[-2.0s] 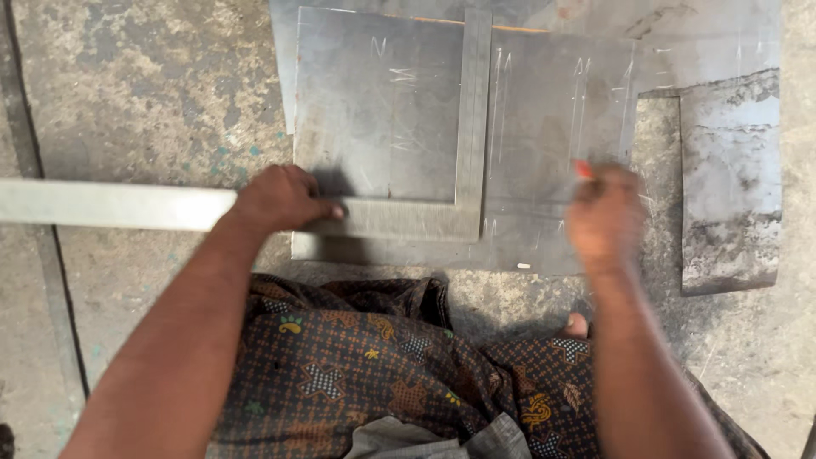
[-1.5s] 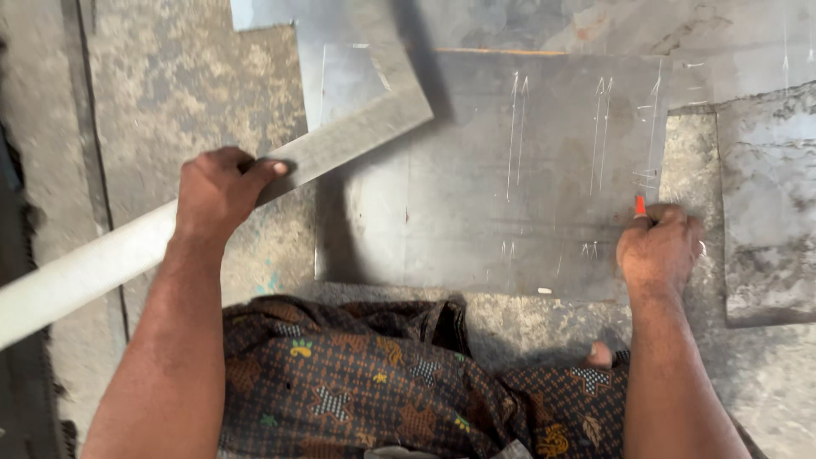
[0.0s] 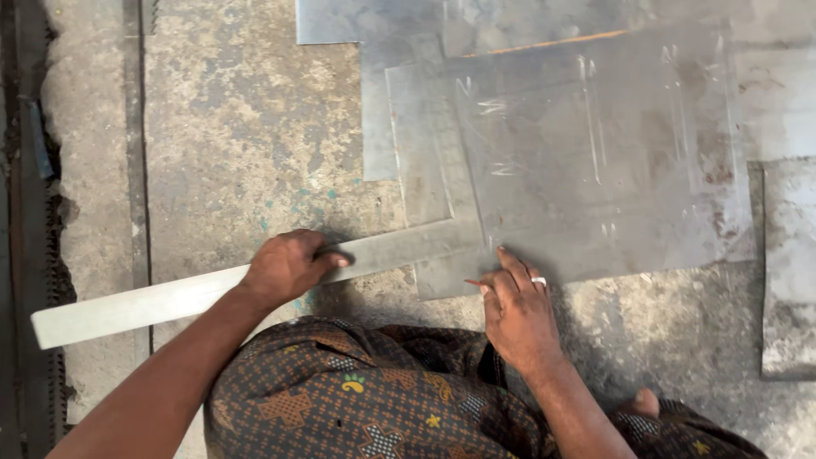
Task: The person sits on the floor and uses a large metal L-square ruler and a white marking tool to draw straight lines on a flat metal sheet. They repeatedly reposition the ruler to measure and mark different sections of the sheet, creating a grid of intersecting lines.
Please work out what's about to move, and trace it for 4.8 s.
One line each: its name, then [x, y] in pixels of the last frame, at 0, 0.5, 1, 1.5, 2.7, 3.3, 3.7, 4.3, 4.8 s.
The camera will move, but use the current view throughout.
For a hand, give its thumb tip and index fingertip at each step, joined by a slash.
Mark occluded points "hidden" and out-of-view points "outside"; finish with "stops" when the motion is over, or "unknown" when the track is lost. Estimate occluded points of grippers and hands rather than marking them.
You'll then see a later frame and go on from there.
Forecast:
red-handled marking tool: [479, 283] [472, 280] [474, 270] [469, 271] [470, 273] [471, 272] [471, 270] [469, 270] [491, 243]
left hand: [342, 257]/[327, 259] [357, 257]/[333, 250] [359, 254]/[333, 249] [358, 253]/[332, 249] [357, 238]/[333, 241] stops
right hand: [489, 289]/[487, 281] [481, 287]/[481, 280] [484, 279]/[483, 268] [479, 278]/[480, 268] [481, 280]/[481, 269] [480, 280]/[482, 272] [480, 280]/[482, 270] [478, 279]/[480, 268] [500, 244]/[500, 244]

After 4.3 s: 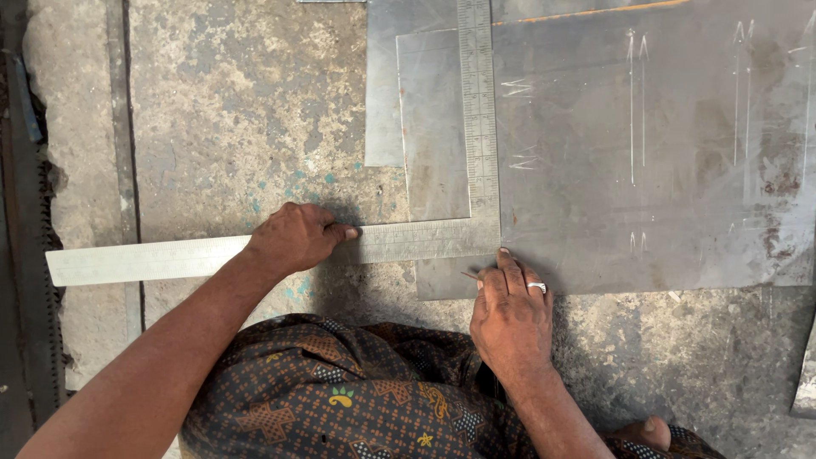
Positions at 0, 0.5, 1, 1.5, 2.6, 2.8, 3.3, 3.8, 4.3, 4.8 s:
red-handled marking tool: [474, 275] [501, 248] [507, 54] [496, 33] [474, 292] [464, 291] [464, 287] [464, 282] [471, 276] [492, 50]
right hand: [484, 287]/[487, 275] [511, 251]/[511, 249] [517, 63]/[513, 53] [507, 47]/[499, 43] [483, 303]/[482, 290] [475, 300]/[475, 290] [473, 295]/[476, 287] [474, 292]/[476, 280] [481, 280]/[480, 268] [503, 63]/[499, 50]

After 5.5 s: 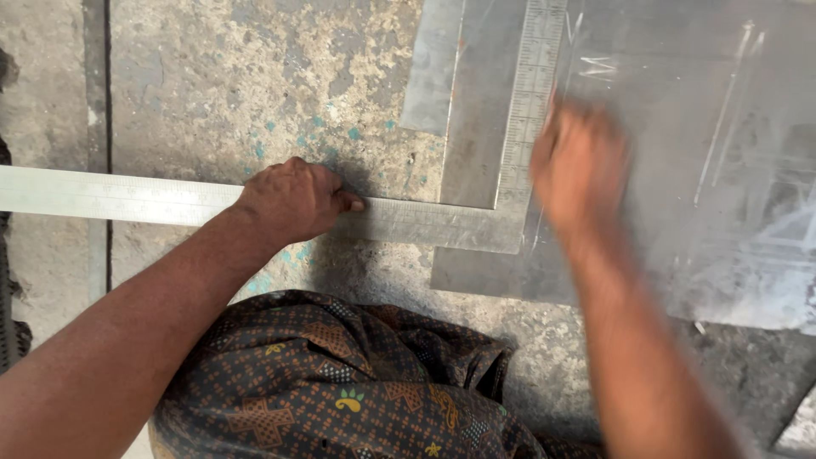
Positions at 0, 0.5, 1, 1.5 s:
metal L-square ruler: [405, 222] [408, 223] [385, 227] [309, 264]
red-handled marking tool: [553, 107] [570, 339] [682, 355] [628, 395]
left hand: [364, 201]/[323, 197] [365, 208]/[339, 199] [327, 215]/[289, 222] [205, 316]/[150, 322]
right hand: [554, 131]/[557, 125] [579, 363]/[584, 338] [661, 372]/[671, 351] [619, 418]/[631, 390]

